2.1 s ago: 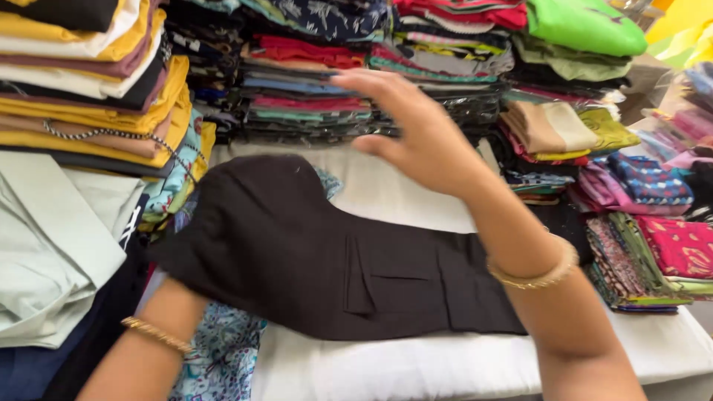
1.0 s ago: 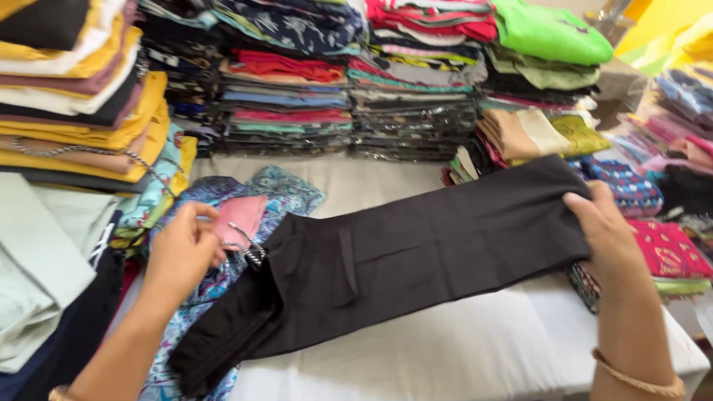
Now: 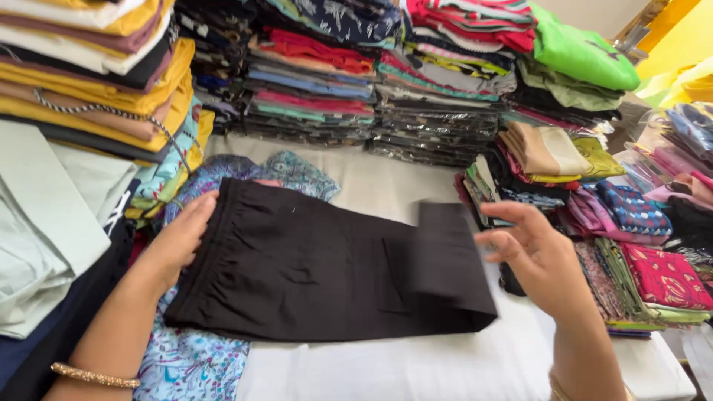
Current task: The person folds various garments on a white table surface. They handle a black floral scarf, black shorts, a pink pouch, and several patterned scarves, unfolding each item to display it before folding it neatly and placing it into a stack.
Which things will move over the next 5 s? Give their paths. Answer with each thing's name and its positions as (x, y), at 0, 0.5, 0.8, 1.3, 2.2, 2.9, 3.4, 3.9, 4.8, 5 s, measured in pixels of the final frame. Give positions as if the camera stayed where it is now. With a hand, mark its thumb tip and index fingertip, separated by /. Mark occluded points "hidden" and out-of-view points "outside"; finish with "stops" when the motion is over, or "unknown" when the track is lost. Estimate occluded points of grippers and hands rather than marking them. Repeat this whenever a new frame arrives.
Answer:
black cargo pants: (329, 273) (313, 267) (315, 271) (369, 275) (323, 274) (327, 281) (333, 277) (434, 277) (421, 276) (422, 280)
left hand: (218, 211)/(219, 192) (232, 234)/(238, 207) (232, 236)/(236, 212) (229, 237)/(235, 213) (228, 240)/(230, 215) (229, 242)/(231, 216) (232, 233)/(238, 206) (469, 225)/(469, 191) (376, 252)/(368, 220) (376, 255)/(369, 221)
right hand: (504, 229)/(499, 211) (388, 294)/(378, 250) (421, 248)/(408, 226) (645, 275)/(651, 267) (393, 289)/(390, 263) (440, 272)/(437, 245) (368, 269)/(359, 239) (503, 199)/(465, 198) (474, 246)/(475, 238) (480, 255)/(487, 248)

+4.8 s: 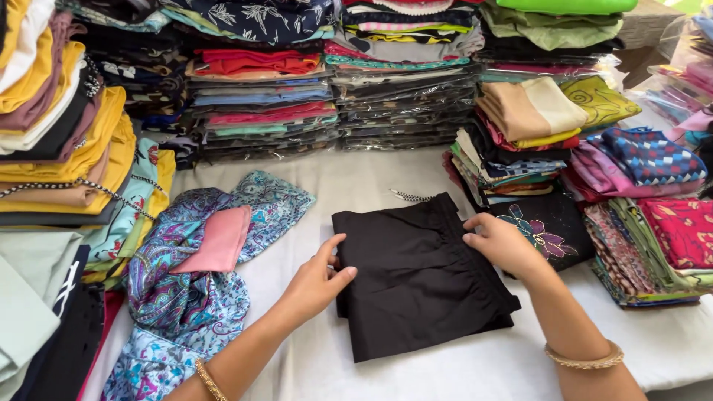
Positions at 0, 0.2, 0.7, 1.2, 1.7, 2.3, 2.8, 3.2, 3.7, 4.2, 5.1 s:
black cargo pants: (421, 276) (423, 279) (426, 270) (349, 251) (317, 230) (379, 274) stops
pale green garment: (28, 301) (28, 301) (28, 301) (28, 301) (28, 301) (28, 301) outside outside outside outside outside
left hand: (352, 271)/(342, 236) (353, 274)/(343, 237) (367, 280)/(344, 230) (327, 268)/(319, 202) (290, 241)/(278, 164) (184, 288)/(172, 247) outside outside outside (18, 377)/(21, 338) (341, 270)/(332, 224)
right hand: (465, 238)/(468, 228) (474, 247)/(484, 236) (449, 242)/(458, 211) (450, 218)/(450, 206) (455, 217)/(454, 205) (463, 216)/(459, 204) (456, 218)/(452, 207) (450, 221)/(445, 211) (448, 221)/(442, 211) (446, 231)/(446, 217) (436, 236)/(436, 214)

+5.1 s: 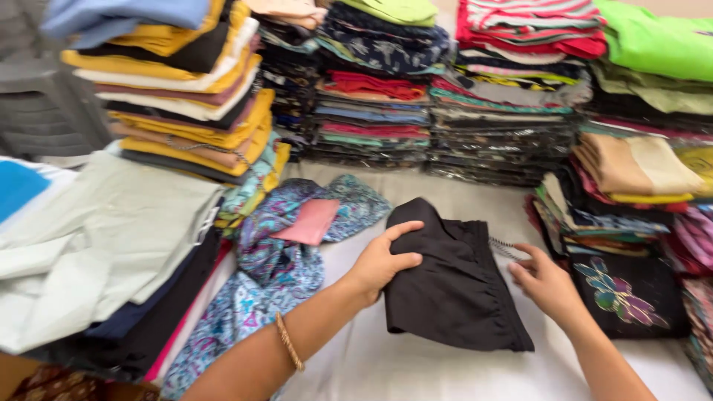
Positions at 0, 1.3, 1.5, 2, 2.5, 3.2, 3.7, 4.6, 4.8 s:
black cargo pants: (451, 278) (66, 242) (28, 244) (81, 245) (72, 242) (117, 229) stops
small pink cloth: (311, 222) (311, 222) (311, 222) (311, 222) (311, 222) (327, 209) (425, 272) (425, 250) (395, 244)
left hand: (417, 263)/(417, 222) (73, 225)/(16, 198) (157, 208)/(121, 159) (202, 211)/(164, 171) (192, 207)/(143, 174) (327, 215)/(320, 212) (411, 241)/(415, 237) (364, 213)/(371, 212) (348, 197)/(356, 197)
right hand: (512, 267)/(517, 247) (513, 274)/(522, 254) (513, 274)/(521, 255) (508, 277)/(509, 258) (500, 280)/(503, 263) (506, 280)/(504, 265) (455, 262)/(448, 249) (493, 251)/(485, 248) (505, 244)/(501, 238)

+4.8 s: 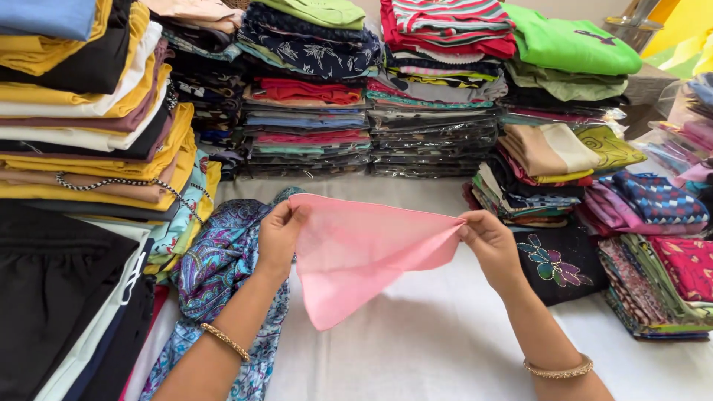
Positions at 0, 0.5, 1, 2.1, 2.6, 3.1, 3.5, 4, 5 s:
small pink cloth: (362, 247) (384, 251) (392, 248) (395, 285) (389, 274) (376, 269) (339, 275) (359, 258) (551, 141)
light blue floral scarf: (239, 340) (239, 340) (239, 340) (239, 340) (239, 340) (239, 340) (239, 340) (239, 340) (263, 264)
left hand: (305, 208)/(311, 206) (329, 224)/(326, 211) (365, 252)/(377, 245) (327, 283)/(326, 283) (352, 269)/(357, 245) (346, 253)/(355, 244) (311, 224)/(313, 223) (326, 241)/(325, 225) (319, 245)/(321, 231)
right hand: (462, 227)/(456, 222) (444, 242)/(437, 213) (424, 277)/(411, 259) (473, 295)/(467, 292) (435, 258)/(444, 241) (430, 245)/(428, 240) (348, 228)/(349, 234) (394, 230)/(397, 226) (583, 136)/(593, 143)

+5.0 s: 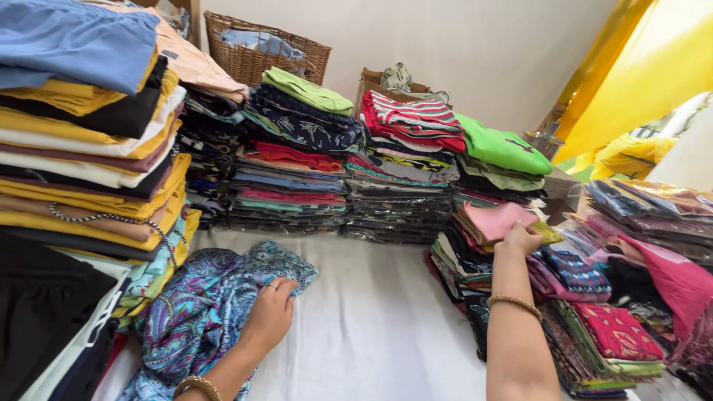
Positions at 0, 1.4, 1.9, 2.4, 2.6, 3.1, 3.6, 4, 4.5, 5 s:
light blue floral scarf: (239, 312) (342, 316) (432, 305) (463, 306) (490, 299) (386, 318) (394, 312) (363, 276) (331, 306) (336, 296)
left hand: (292, 299)/(296, 285) (314, 327)/(341, 291) (256, 259)/(262, 250) (436, 305)/(447, 288) (325, 272)/(333, 269) (250, 262)/(251, 255) (256, 302)/(267, 295) (213, 227)/(219, 215) (223, 283)/(225, 243) (211, 233)/(222, 214)
right hand: (521, 218)/(529, 225) (433, 271)/(428, 264) (513, 245)/(522, 255) (513, 286)/(516, 281) (615, 286)/(604, 285) (481, 272)/(485, 275) (492, 271)/(492, 269) (507, 272)/(504, 265) (422, 300)/(419, 286) (450, 282)/(447, 278)

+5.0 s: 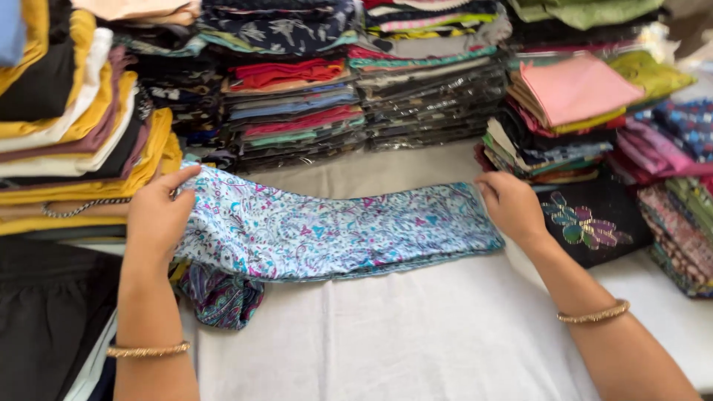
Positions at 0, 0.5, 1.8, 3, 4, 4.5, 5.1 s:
light blue floral scarf: (340, 232) (417, 224) (350, 229) (384, 298) (586, 192) (539, 219) (573, 216)
left hand: (196, 196)/(202, 174) (425, 172)/(418, 141) (301, 212)/(301, 182) (379, 280)/(418, 265) (278, 192)/(277, 165) (235, 187)/(233, 167) (233, 192)/(236, 181)
right hand: (481, 186)/(478, 180) (481, 178)/(479, 180) (478, 188)/(481, 181) (404, 281)/(386, 220) (612, 206)/(612, 196) (543, 218)/(543, 190) (575, 210)/(581, 185)

